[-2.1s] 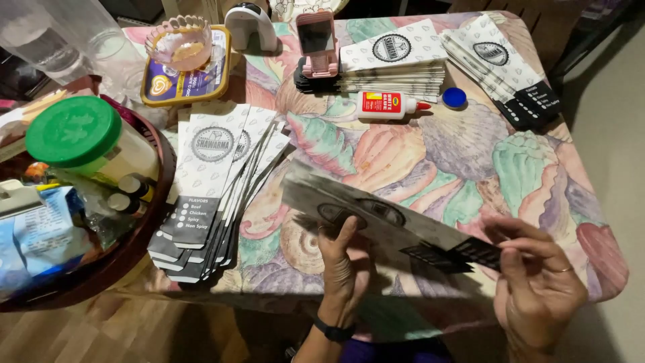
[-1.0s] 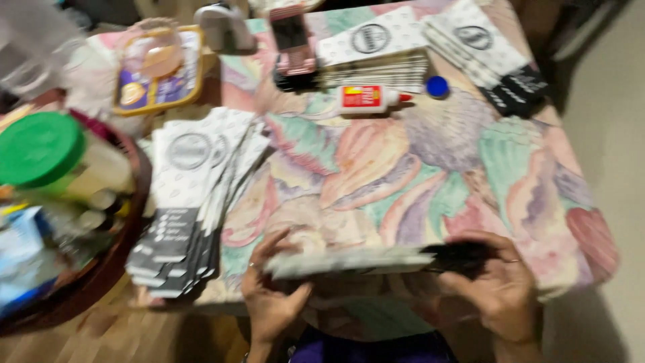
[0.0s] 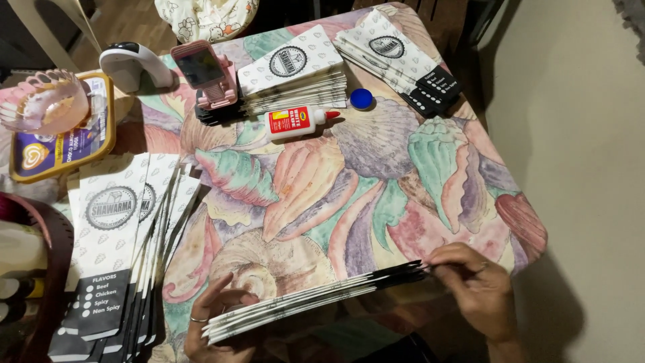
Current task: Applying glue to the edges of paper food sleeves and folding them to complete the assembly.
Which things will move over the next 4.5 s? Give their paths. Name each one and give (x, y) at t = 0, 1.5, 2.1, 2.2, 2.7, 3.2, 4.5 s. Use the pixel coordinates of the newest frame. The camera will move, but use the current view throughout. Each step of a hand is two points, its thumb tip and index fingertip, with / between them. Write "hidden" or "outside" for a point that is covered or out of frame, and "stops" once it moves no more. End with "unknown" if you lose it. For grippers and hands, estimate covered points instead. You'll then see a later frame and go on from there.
stack of shawarma paper sleeves: (317, 300) (311, 307) (314, 304) (313, 304) (315, 302) (319, 310) (323, 315)
left hand: (268, 314)/(228, 274) (223, 360)/(230, 286) (207, 317)/(233, 283) (206, 316)/(235, 283) (251, 308)/(237, 280) (263, 361)/(250, 289) outside/(248, 291)
right hand: (435, 268)/(431, 265) (420, 275)/(423, 254) (425, 264)/(416, 253) (430, 266)/(421, 255) (425, 264)/(417, 259) (417, 289)/(409, 254) (452, 282)/(441, 247)

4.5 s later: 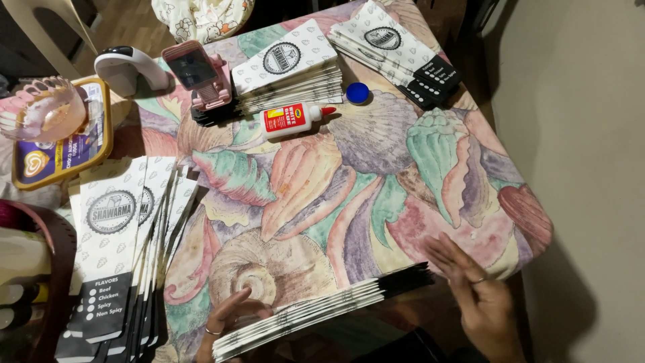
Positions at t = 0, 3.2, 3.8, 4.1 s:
stack of shawarma paper sleeves: (322, 310) (403, 331) (345, 288) (357, 282)
left hand: (239, 360)/(247, 287) (367, 349)/(372, 323) (290, 326)/(288, 289) (250, 296)/(243, 277)
right hand: (451, 274)/(440, 238) (432, 322)/(421, 344) (423, 274)/(418, 239) (448, 243)/(439, 236)

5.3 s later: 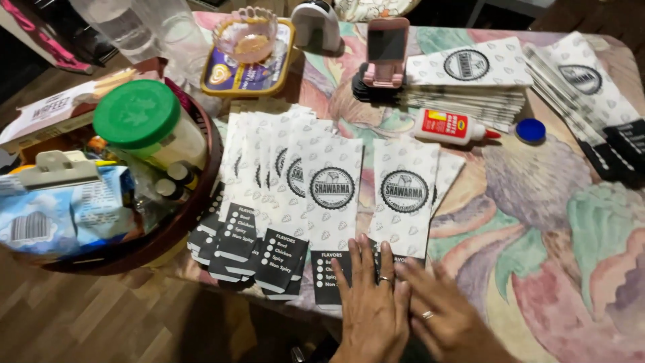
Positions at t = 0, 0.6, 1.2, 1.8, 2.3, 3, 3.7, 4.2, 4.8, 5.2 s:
white and black shawarma sleeve: (403, 210) (498, 246) (497, 252) (498, 254) (514, 256) (628, 276) (628, 276) (628, 276) outside outside
white and black shawarma sleeve: (443, 182) (389, 217) (393, 222) (393, 222) (393, 217) (480, 246) (475, 248) (468, 245) (590, 264) (593, 266)
left hand: (404, 281)/(385, 240) (438, 318)/(430, 291) (480, 353)/(484, 343) (474, 339)/(487, 335) (417, 315)/(432, 286) (477, 348)/(474, 332) (470, 344)/(469, 337) (440, 336)/(474, 312) outside/(603, 336) outside/(614, 345)
right hand: (411, 316)/(401, 283) (498, 357)/(503, 328) outside/(506, 352) (512, 353)/(509, 350) (523, 349)/(520, 331) outside/(521, 352) (482, 348)/(484, 347) (541, 353)/(534, 342) outside outside

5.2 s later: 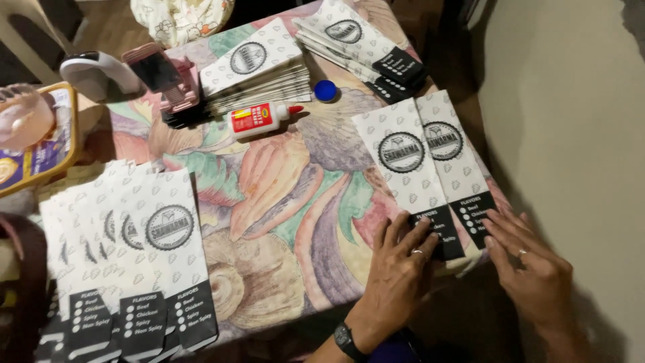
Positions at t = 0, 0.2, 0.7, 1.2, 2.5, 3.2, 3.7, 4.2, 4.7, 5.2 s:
white and black shawarma sleeve: (176, 257) (176, 257) (179, 256) (298, 221) (305, 218) (367, 200) (378, 193) (391, 191) stops
white and black shawarma sleeve: hidden hidden hidden (151, 259) (151, 259) (151, 259) (151, 259) (163, 258) (273, 234) (304, 224)
white and black shawarma sleeve: hidden hidden hidden hidden hidden hidden hidden hidden (247, 203) (286, 203)
white and black shawarma sleeve: hidden hidden hidden hidden hidden hidden hidden hidden (225, 241) (244, 240)
left hand: (441, 275)/(437, 236) (443, 287)/(443, 236) (193, 337)/(185, 276) (316, 275)/(301, 252) (308, 314)/(317, 294) (381, 309)/(390, 255) (395, 310)/(404, 248) (184, 327)/(160, 269) (285, 282)/(266, 250) (291, 275)/(290, 235)

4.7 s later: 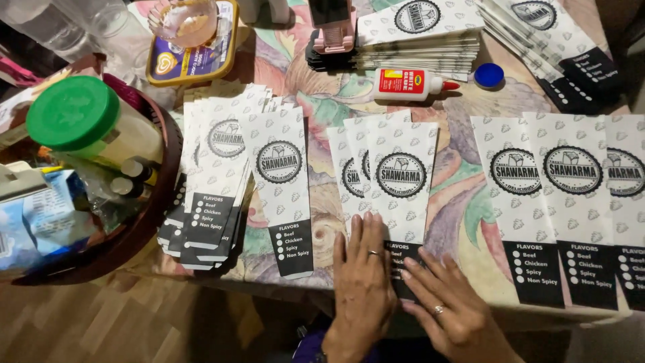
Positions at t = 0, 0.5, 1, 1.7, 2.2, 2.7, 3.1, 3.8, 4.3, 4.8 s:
white and black shawarma sleeve: (400, 207) (440, 209) (463, 207) (482, 201) (483, 201) (481, 202) (480, 201) (483, 200) (485, 200) (491, 203)
white and black shawarma sleeve: (364, 166) (401, 180) (416, 193) (416, 196) (402, 196) (402, 196) (402, 196) (402, 196) (402, 196) (408, 196)
white and black shawarma sleeve: (350, 197) (366, 203) (359, 203) stops
left hand: (383, 257)/(380, 219) (388, 252)/(406, 213) (423, 240)/(408, 208) (455, 277)/(434, 231) (410, 295)/(442, 253) (465, 297)/(469, 292) (471, 293)/(469, 290) (456, 312)/(478, 274) (472, 298)/(492, 270) (411, 275)/(428, 245)
right hand: (408, 305)/(406, 275) (443, 308)/(442, 281) (466, 309)/(469, 277) (465, 307)/(474, 275) (469, 308)/(480, 285) (480, 307)/(483, 294) (489, 301)/(490, 294) (507, 294)/(495, 283) (534, 305)/(546, 284) (488, 301)/(488, 282)

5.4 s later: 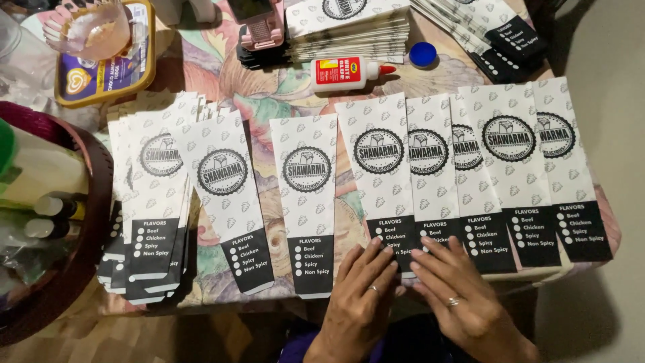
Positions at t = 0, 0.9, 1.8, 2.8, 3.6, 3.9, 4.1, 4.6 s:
white and black shawarma sleeve: (308, 203) (308, 203) (338, 190) (335, 197) stops
white and black shawarma sleeve: (232, 203) (232, 203) (232, 203) (232, 203) (239, 200) (306, 197) (303, 199) (301, 204)
left hand: (398, 282)/(398, 265) (388, 273)/(393, 264) (358, 258)/(358, 230) (353, 288)/(350, 278) (279, 270)/(264, 237) (325, 270)/(321, 238) (328, 270)/(317, 243) (314, 296)/(313, 278)
right hand: (415, 288)/(413, 268) (412, 276)/(411, 276) (415, 278)/(401, 261) (366, 288)/(366, 282) (376, 279)/(366, 267) (378, 282)/(362, 266) (379, 281)/(362, 266) (327, 297)/(324, 283)

